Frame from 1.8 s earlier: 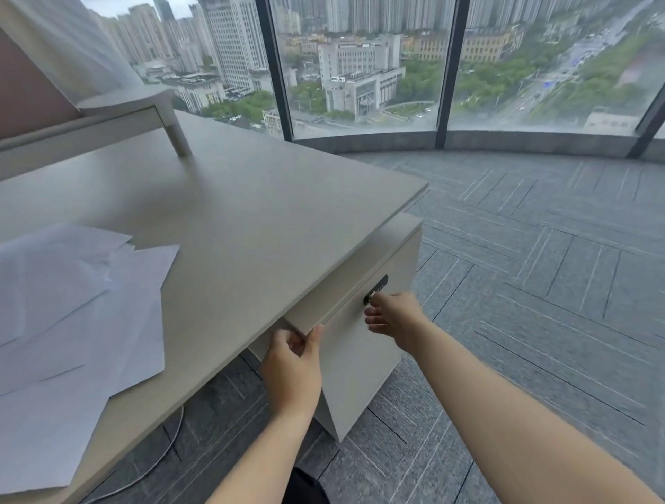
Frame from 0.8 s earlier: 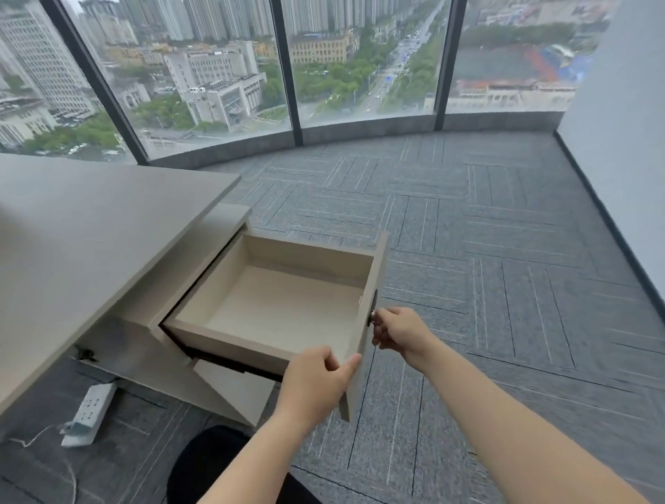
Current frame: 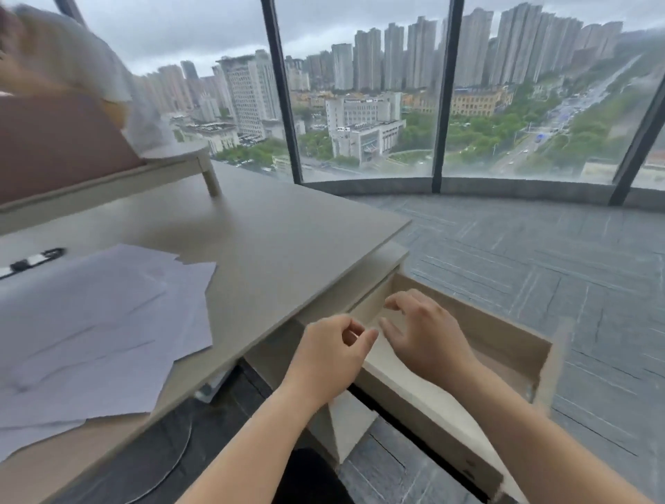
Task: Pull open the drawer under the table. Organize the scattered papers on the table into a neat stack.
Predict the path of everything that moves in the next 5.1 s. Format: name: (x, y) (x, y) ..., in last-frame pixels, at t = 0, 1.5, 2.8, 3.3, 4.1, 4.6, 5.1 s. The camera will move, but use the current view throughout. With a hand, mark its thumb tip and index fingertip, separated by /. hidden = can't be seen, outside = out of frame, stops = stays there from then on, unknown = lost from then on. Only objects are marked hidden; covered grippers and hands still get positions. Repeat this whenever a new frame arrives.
stack of white paper sheets: (83, 322) outside outside outside outside outside outside
left hand: (379, 329)/(370, 340) outside outside outside outside outside outside
right hand: (384, 319)/(385, 307) (43, 282)/(66, 272) (58, 302)/(57, 293) (48, 329)/(106, 270) (17, 355)/(43, 317) (56, 279)/(70, 293) (72, 276)/(85, 278)

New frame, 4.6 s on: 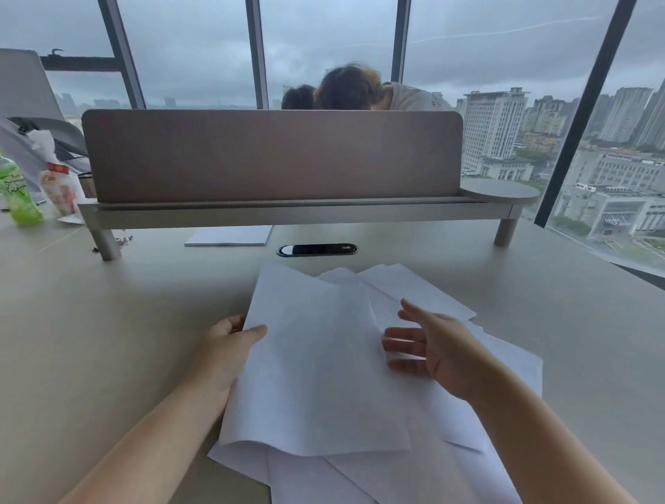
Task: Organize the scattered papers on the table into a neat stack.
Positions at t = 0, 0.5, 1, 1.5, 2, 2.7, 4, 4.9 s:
stack of white paper sheets: (317, 364) (303, 325) (310, 334) (305, 332) (255, 297) (300, 329) (263, 291) (263, 289)
left hand: (266, 329)/(263, 320) (246, 331)/(251, 330) (264, 332)/(266, 325) (249, 314)/(251, 313) (231, 328)/(244, 319) (246, 327)/(259, 321) (227, 323)/(240, 316) (234, 324)/(237, 326)
right hand: (398, 306)/(394, 320) (407, 308)/(406, 309) (372, 369)/(372, 354) (384, 344)/(363, 330) (372, 356)/(415, 307) (385, 358)/(376, 355) (369, 373)/(399, 316) (344, 373)/(368, 322)

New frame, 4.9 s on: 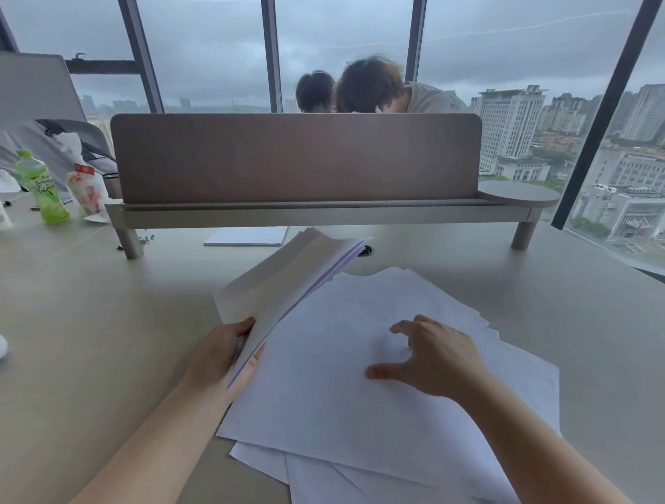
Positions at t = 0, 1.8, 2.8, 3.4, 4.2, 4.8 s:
stack of white paper sheets: (283, 289) (258, 287) (335, 358) (303, 352) (329, 379) (340, 385)
left hand: (254, 322)/(257, 324) (244, 327)/(239, 323) (308, 314)/(302, 313) (258, 329)/(257, 317) (285, 323)/(285, 329) (301, 324)/(300, 324)
right hand: (363, 373)/(386, 324) (368, 394)/(383, 316) (412, 320)/(396, 311) (425, 307)/(419, 306) (394, 341)/(378, 342) (383, 344)/(372, 333)

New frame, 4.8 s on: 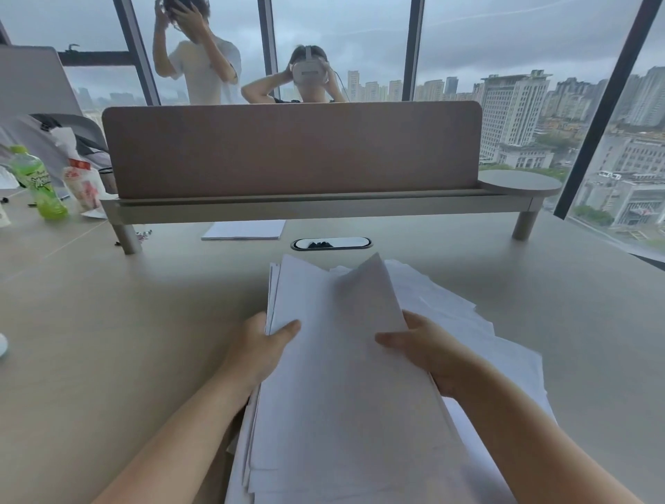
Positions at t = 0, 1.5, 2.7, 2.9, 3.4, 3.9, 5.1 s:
stack of white paper sheets: (338, 379) (269, 283) (255, 274) (260, 277) (259, 276) (264, 276) (343, 343)
left hand: (298, 319)/(297, 319) (245, 323)/(256, 301) (239, 313)/(239, 310) (241, 315)/(242, 309) (236, 310)/(244, 304) (237, 305)/(247, 308) (293, 320)/(294, 302)
right hand: (381, 338)/(370, 327) (388, 348)/(432, 308) (320, 351)/(332, 300) (319, 346)/(342, 304) (341, 346)/(363, 332) (403, 309)/(407, 321) (397, 314)/(379, 298)

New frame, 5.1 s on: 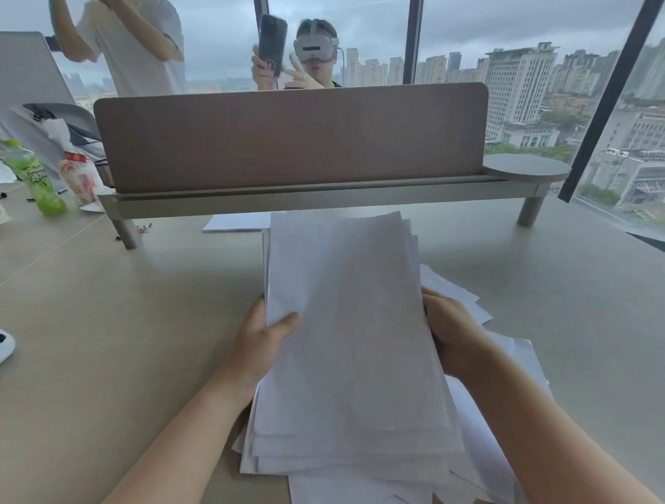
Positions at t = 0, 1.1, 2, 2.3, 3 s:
stack of white paper sheets: (348, 338) (288, 279) (255, 285) (246, 289) (319, 328)
left hand: (297, 316)/(297, 297) (260, 308)/(268, 303) (244, 313)/(262, 294) (254, 313)/(265, 300) (268, 310)/(275, 301)
right hand: (402, 308)/(383, 293) (418, 311)/(418, 322) (378, 332)/(418, 286) (370, 366)/(408, 293) (389, 330)/(378, 330)

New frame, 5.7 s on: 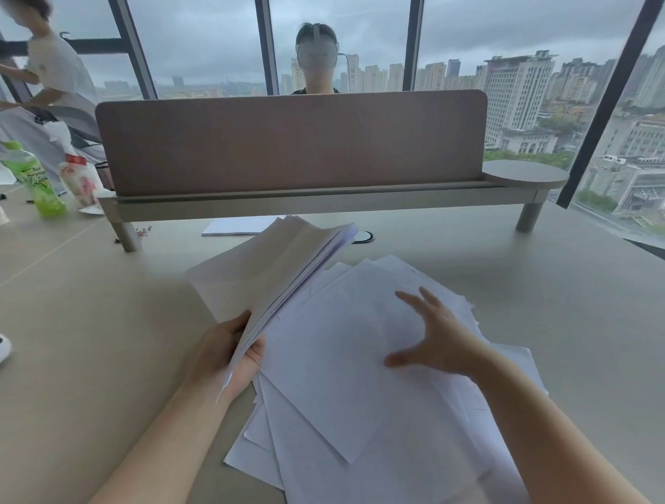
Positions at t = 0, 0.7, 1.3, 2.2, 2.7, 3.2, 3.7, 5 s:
stack of white paper sheets: (272, 281) (281, 286) (302, 296) (341, 337) (287, 285) (308, 316) (342, 344) (280, 280)
left hand: (256, 313)/(264, 314) (254, 313)/(275, 312) (259, 312)/(278, 312) (290, 319)/(283, 296) (263, 319)/(276, 316) (262, 310)/(274, 303) (292, 318)/(295, 303) (268, 314)/(264, 319)
right hand: (378, 360)/(396, 288) (450, 262)/(469, 275) (398, 331)/(387, 317) (394, 310)/(379, 293) (404, 306)/(396, 298) (397, 322)/(383, 318) (410, 275)/(384, 292) (413, 283)/(438, 282)

